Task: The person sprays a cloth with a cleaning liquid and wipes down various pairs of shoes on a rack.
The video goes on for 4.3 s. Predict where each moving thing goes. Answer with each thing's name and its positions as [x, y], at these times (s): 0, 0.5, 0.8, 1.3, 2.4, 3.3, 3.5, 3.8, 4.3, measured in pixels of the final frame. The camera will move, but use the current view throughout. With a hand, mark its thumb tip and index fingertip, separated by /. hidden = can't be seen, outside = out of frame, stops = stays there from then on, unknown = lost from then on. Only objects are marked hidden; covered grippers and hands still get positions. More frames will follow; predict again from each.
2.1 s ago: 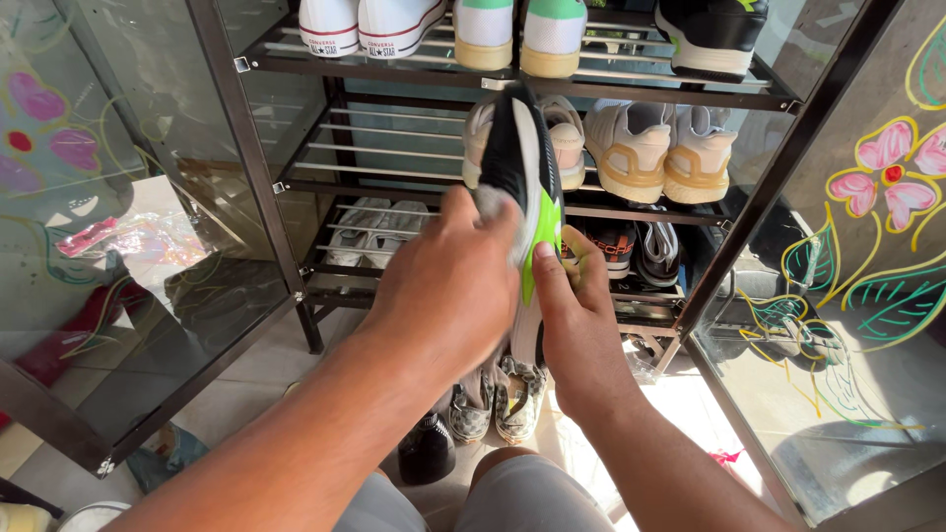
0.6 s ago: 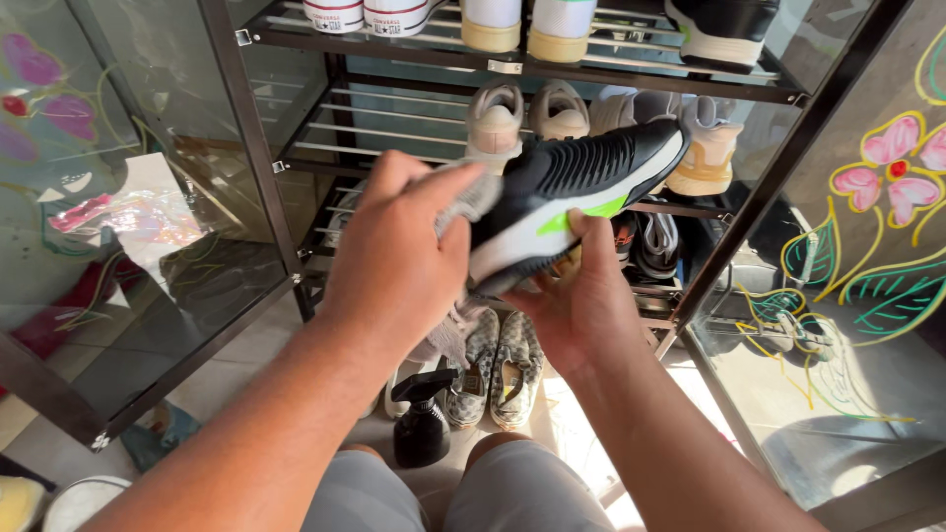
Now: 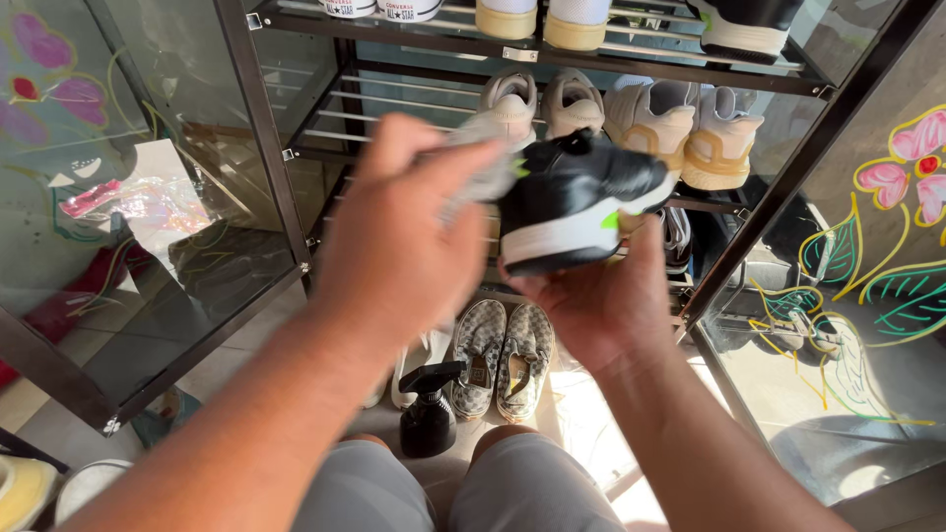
black sneaker with white and neon green sole: [576, 199] [561, 284] [530, 255] [551, 265] [481, 308] [480, 252] [497, 262] [490, 237] [463, 226]
grey cleaning cloth: [480, 166] [544, 241] [410, 188] [416, 233] [362, 228] [375, 65] [486, 184] [446, 80] [380, 278]
left hand: [473, 214]/[499, 156] [516, 296]/[560, 233] [420, 210]/[424, 159] [422, 169]/[433, 126] [364, 162]/[397, 131] [385, 114]/[398, 50] [448, 182]/[484, 141] [430, 139]/[462, 84] [412, 110]/[429, 118]
right hand: [624, 208]/[561, 196] [573, 250]/[516, 236] [570, 255]/[502, 242] [590, 277]/[492, 267] [560, 319]/[510, 336] [532, 290]/[490, 251] [535, 272]/[501, 261] [537, 270]/[499, 252] [524, 297]/[483, 229]

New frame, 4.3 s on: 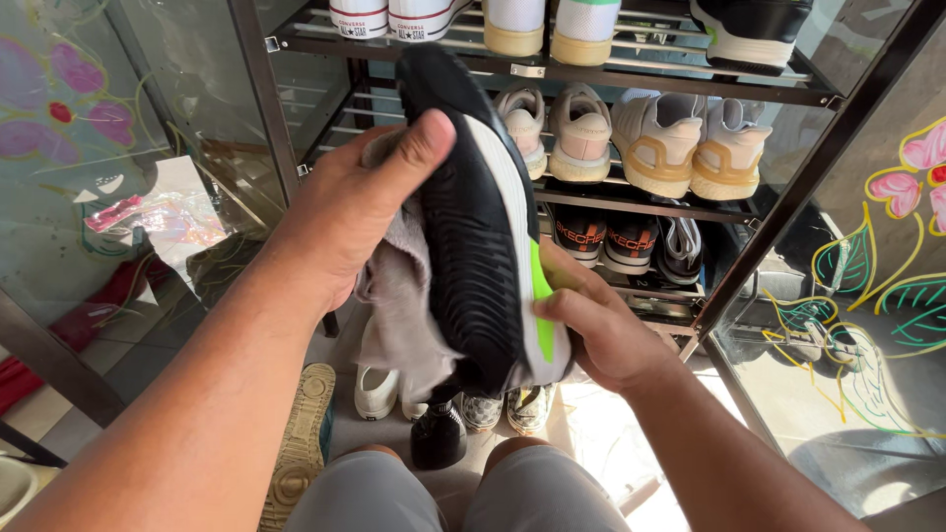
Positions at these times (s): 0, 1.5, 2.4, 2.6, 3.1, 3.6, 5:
black sneaker with white and neon green sole: [480, 236] [545, 370] [569, 395] [573, 396] [575, 401] [580, 403] [589, 400]
grey cleaning cloth: [399, 288] [572, 232] [563, 283] [533, 283] [554, 250] [602, 268] [596, 250]
left hand: [434, 124]/[448, 132] [524, 265]/[572, 222] [544, 316]/[577, 284] [528, 312]/[556, 279] [537, 290]/[567, 258] [566, 304]/[599, 264] [575, 292]/[603, 247]
right hand: [540, 308]/[499, 240] [553, 313]/[544, 242] [575, 322]/[559, 255] [582, 314]/[571, 260] [585, 309]/[575, 266] [599, 304]/[590, 264] [614, 284]/[606, 270]

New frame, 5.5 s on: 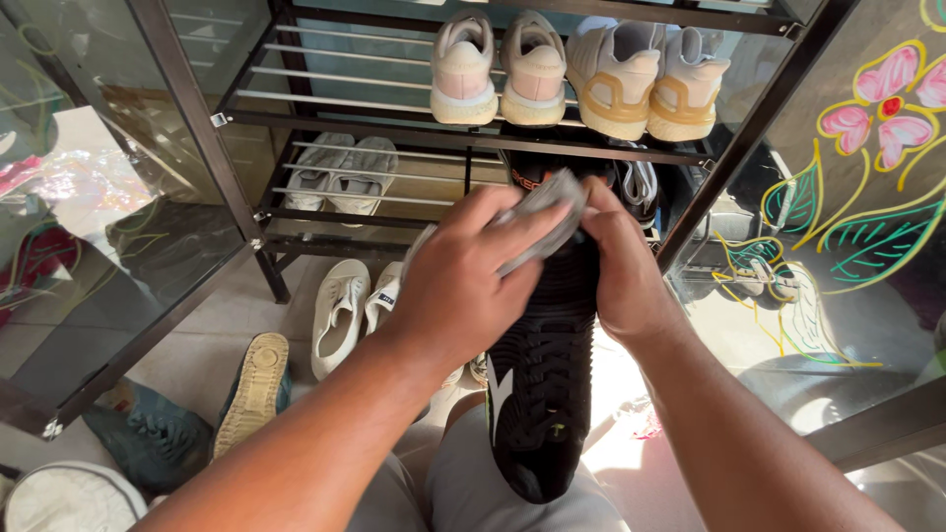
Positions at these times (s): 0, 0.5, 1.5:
black sneaker with white and neon green sole: [544, 352] [548, 354] [566, 356]
grey cleaning cloth: [544, 214] [550, 214] [533, 263]
left hand: [525, 264]/[553, 204] [529, 257]/[564, 209] [524, 308]/[548, 251]
right hand: [591, 216]/[558, 223] [622, 205]/[565, 202] [651, 204]/[602, 212]

